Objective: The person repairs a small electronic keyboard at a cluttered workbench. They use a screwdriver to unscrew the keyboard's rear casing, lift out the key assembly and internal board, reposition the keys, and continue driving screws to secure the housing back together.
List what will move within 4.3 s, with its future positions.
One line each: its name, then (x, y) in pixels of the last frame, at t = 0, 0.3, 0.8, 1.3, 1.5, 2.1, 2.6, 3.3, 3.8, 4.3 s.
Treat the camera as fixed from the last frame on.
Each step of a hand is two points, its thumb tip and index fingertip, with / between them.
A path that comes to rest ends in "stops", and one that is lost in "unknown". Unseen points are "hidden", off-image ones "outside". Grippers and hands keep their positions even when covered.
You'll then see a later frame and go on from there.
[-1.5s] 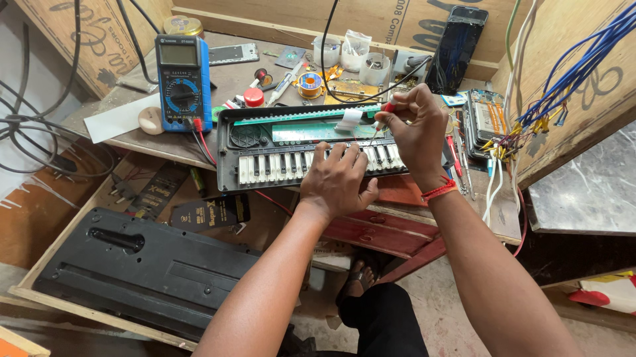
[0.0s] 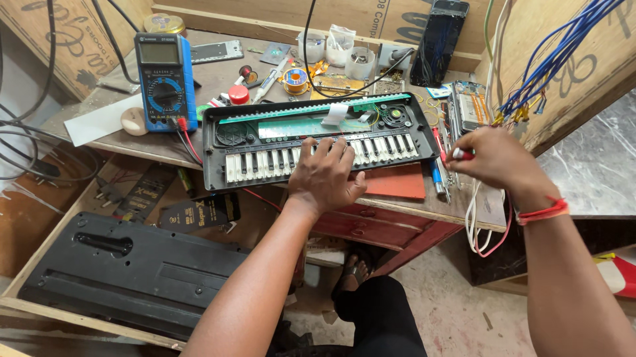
small red-handled screwdriver: (458, 157) (458, 169) (460, 173) (429, 153) (380, 134) (364, 130) (355, 131) (352, 138) (334, 137) (331, 137)
left hand: (360, 175)/(346, 152) (361, 176)/(346, 155) (361, 177)/(347, 155) (362, 176)/(346, 155) (361, 176)/(347, 153) (361, 176)/(347, 153) (360, 175)/(346, 165) (350, 189)/(329, 159) (348, 188)/(329, 162) (348, 184)/(330, 167)
right hand: (449, 163)/(454, 153) (455, 181)/(455, 170) (457, 187)/(458, 177) (416, 160)/(417, 154) (368, 141)/(368, 134) (357, 137)/(355, 130) (346, 136)/(344, 129) (345, 140)/(343, 135) (332, 139)/(327, 136) (330, 141)/(323, 137)

